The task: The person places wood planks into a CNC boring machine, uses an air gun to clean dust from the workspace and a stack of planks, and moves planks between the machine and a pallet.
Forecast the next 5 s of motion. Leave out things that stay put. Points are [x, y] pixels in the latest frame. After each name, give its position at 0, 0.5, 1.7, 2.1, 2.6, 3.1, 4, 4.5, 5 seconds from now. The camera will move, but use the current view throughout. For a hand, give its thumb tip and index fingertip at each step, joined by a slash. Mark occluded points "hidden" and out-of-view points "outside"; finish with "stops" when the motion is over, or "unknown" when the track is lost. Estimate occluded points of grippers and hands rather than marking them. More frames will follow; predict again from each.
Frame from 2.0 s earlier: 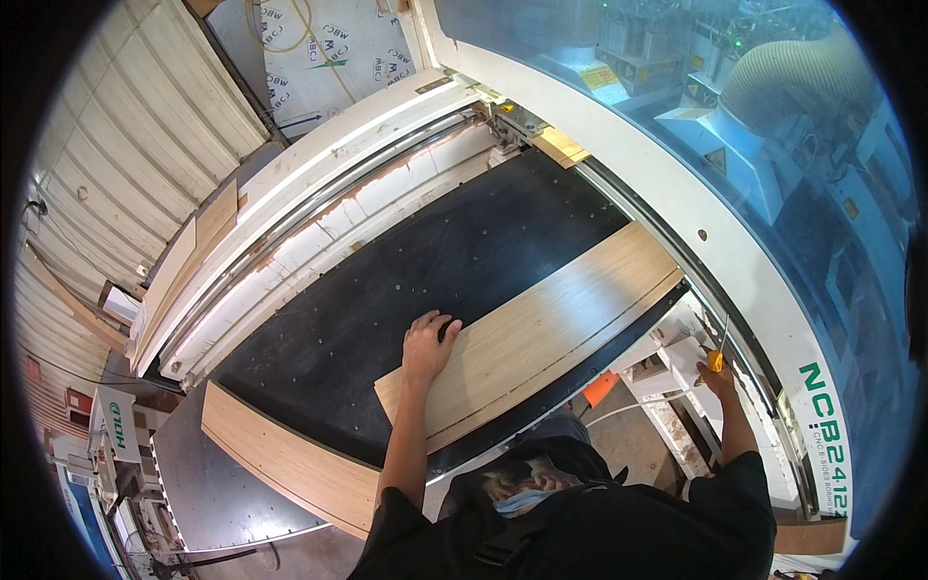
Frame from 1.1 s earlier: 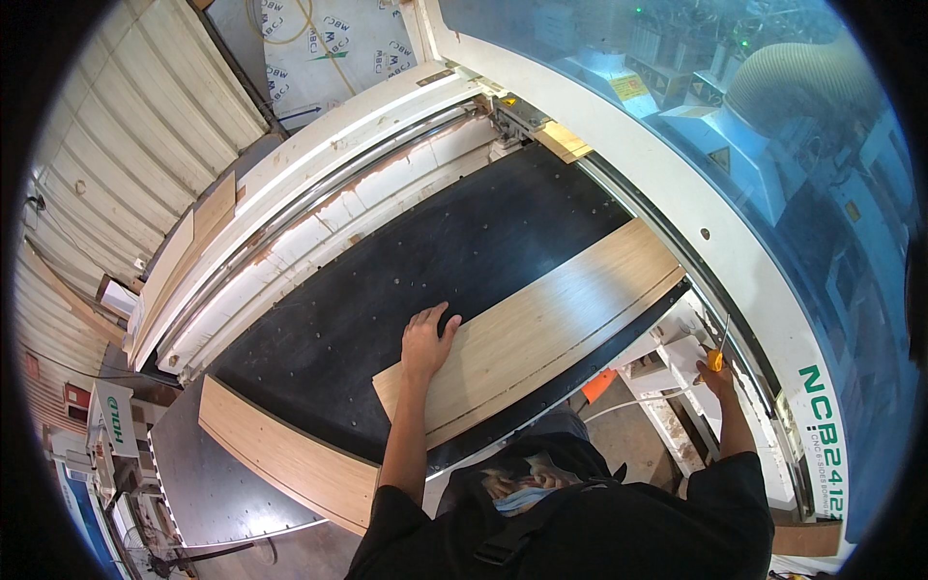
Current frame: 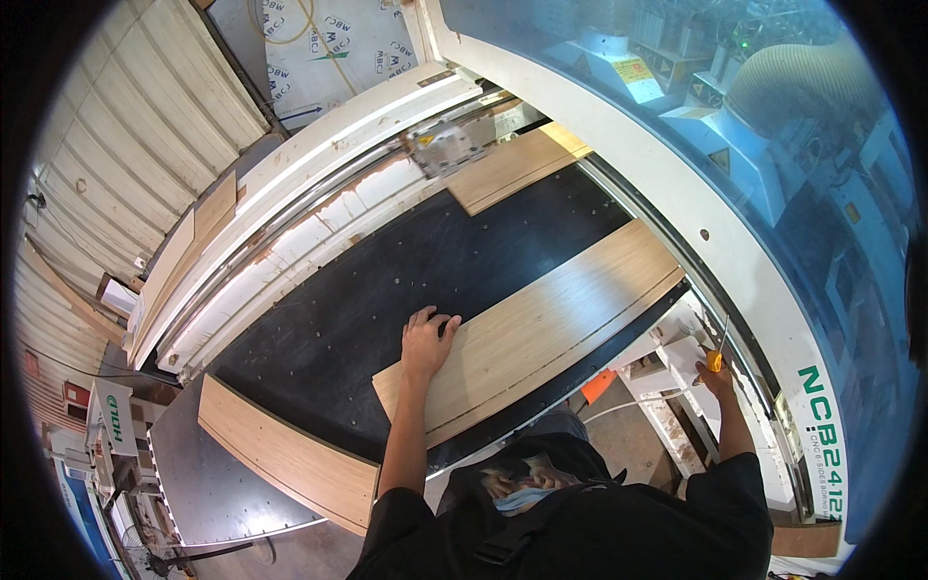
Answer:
yellow air gun: [715, 360] [713, 359] [586, 378] [671, 295] [643, 300] [655, 251] [724, 361] [723, 383] [723, 383]
grooved wood plank: [522, 165] [522, 165] [522, 165] [483, 175] [490, 186] [504, 235] [492, 243] [495, 246] [489, 240]
left hand: [457, 321]/[446, 316] [455, 320]/[444, 314] [448, 308]/[442, 301] [482, 209]/[467, 193] [495, 189]/[478, 171] [496, 246]/[486, 224] [473, 240]/[475, 220] [365, 321]/[347, 302] [388, 330]/[365, 314]
right hand: [697, 367]/[702, 347] [694, 363]/[702, 348] [567, 387]/[587, 401] [654, 289]/[658, 313] [626, 291]/[634, 311] [633, 257]/[652, 270] [717, 350]/[725, 354] [686, 315]/[698, 300] [596, 228]/[611, 219]

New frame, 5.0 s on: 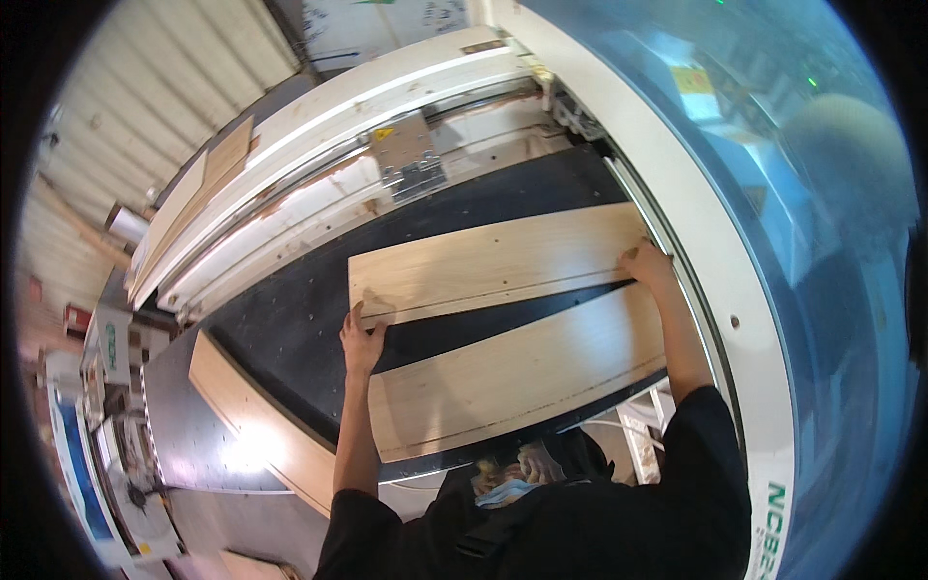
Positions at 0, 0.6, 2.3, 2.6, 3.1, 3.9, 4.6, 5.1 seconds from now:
grooved wood plank: [500, 261] [417, 320] [262, 420] [269, 422] [252, 409] stops
grooved wood plank: [522, 370] [522, 370] [522, 370] [525, 365] [523, 325] [504, 195] [512, 186] [512, 184]
left hand: [381, 323]/[360, 302] [304, 374]/[296, 373] [266, 430]/[256, 444] [266, 431]/[255, 444] [334, 364]/[307, 346] [417, 272]/[395, 243] unknown
right hand: [621, 258]/[640, 249] [588, 234]/[602, 242] [437, 429]/[437, 424] [508, 417]/[507, 393] [530, 367]/[521, 341] [532, 216]/[541, 188] [545, 202]/[581, 179] [547, 203]/[585, 177]

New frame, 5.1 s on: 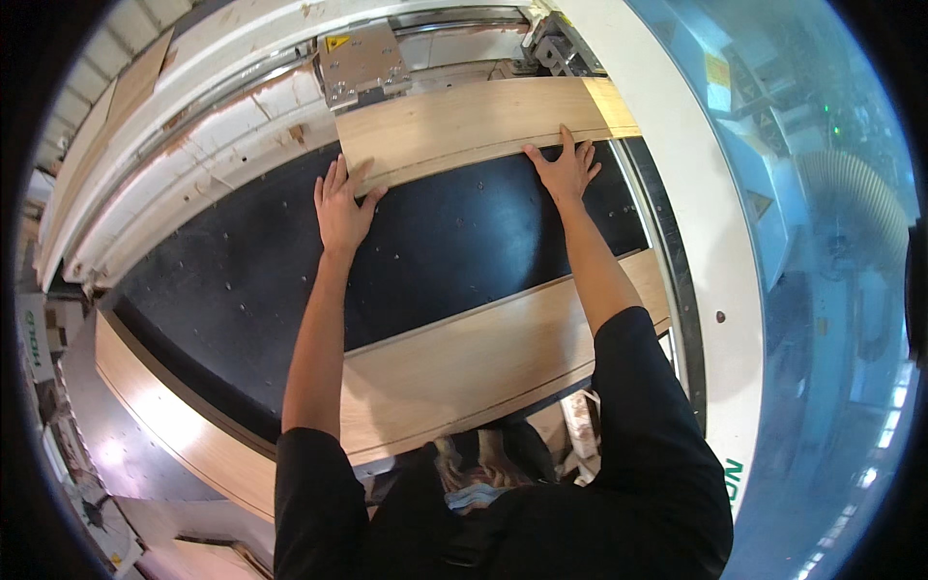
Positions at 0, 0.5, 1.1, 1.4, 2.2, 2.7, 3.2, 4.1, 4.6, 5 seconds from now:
yellow air gun: [655, 424] [655, 424] [655, 424] [655, 424] [655, 424] [657, 405] [630, 362] [597, 427] [568, 426] [564, 422]
grooved wood plank: [490, 122] [465, 126] [468, 124] [469, 123] [584, 154] stops
left hand: [384, 188]/[371, 160] [390, 181]/[346, 156] [394, 183]/[352, 158] [391, 183]/[348, 158] [388, 178]/[343, 152] [462, 258]/[452, 216] [508, 313]/[492, 275] [497, 314]/[492, 281] stops
right hand: [526, 149]/[569, 128] [531, 150]/[574, 125] [535, 152]/[577, 128] [530, 150]/[572, 125] [642, 350]/[660, 341] [652, 400]/[660, 401] [617, 362]/[617, 362] [581, 430]/[580, 432] [552, 432]/[553, 432] [548, 432]/[549, 431]

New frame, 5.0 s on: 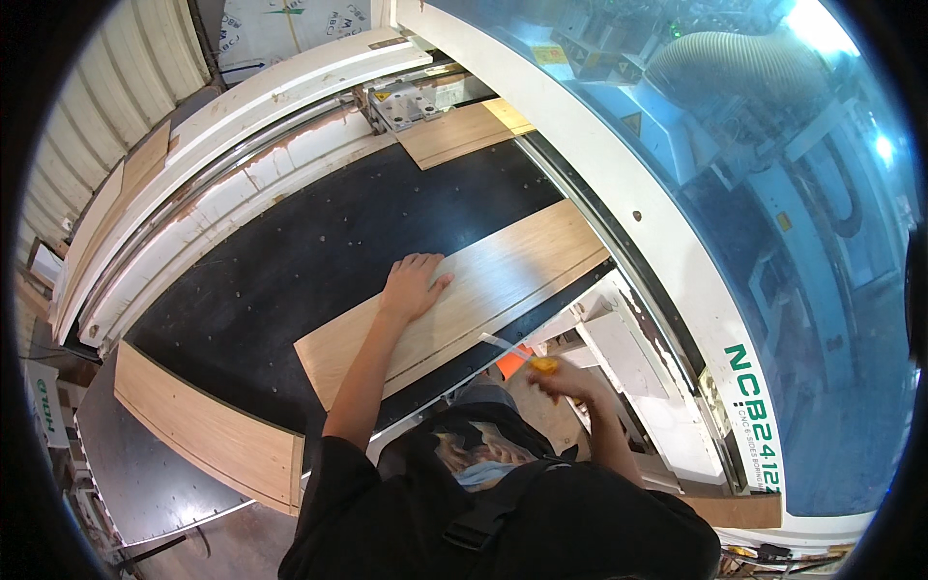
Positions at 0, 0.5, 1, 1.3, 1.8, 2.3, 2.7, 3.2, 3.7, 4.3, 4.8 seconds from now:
yellow air gun: [542, 364] [615, 320] [658, 364] [655, 372] stops
right hand: [528, 376]/[534, 381] [605, 321]/[611, 321] [648, 356]/[656, 359] [635, 372]/[650, 369] [630, 372]/[642, 370] stops

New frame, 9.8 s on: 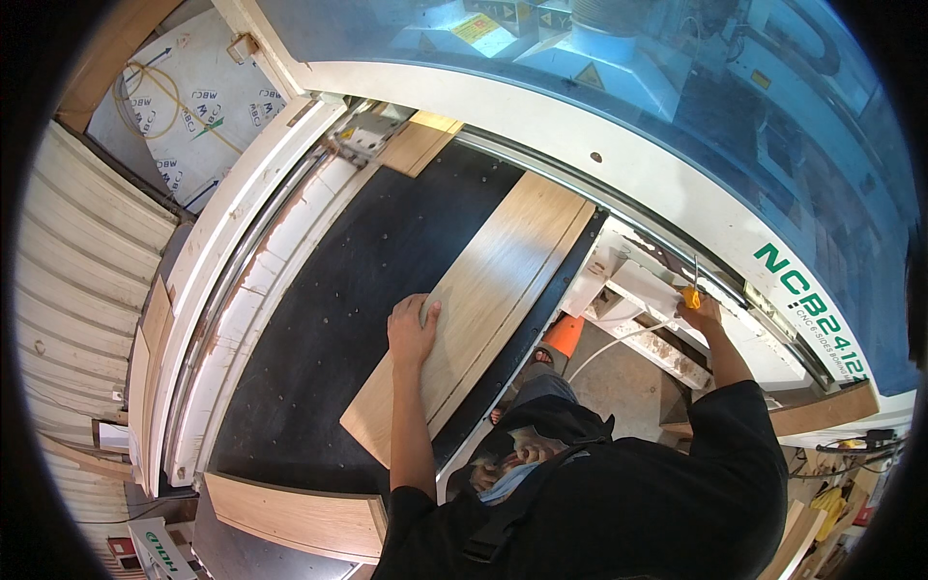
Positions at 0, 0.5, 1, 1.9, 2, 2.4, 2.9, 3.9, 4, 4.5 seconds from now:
yellow air gun: [692, 297] [692, 299] [708, 291] [554, 246] [574, 232] [538, 310] [665, 251] hidden hidden hidden
grooved wood plank: [420, 142] [420, 142] [420, 142] [302, 198] [317, 193] [350, 184] [332, 238] [311, 296] [315, 297] [311, 345]
left hand: [437, 304]/[425, 297] [438, 304]/[425, 298] [452, 300]/[438, 292] [373, 258]/[356, 249] [375, 241]/[356, 231] [368, 203]/[347, 195] [376, 267]/[355, 252] [328, 392]/[304, 393] [328, 393]/[304, 394] [291, 415]/[287, 421]
right hand: [677, 308]/[685, 301] [678, 308]/[685, 303] [693, 280]/[700, 272] [547, 267]/[571, 264] [565, 253]/[586, 255] [533, 325]/[559, 319] [648, 250]/[660, 255] [490, 203]/[488, 182] [484, 206]/[485, 184] [461, 197]/[478, 193]

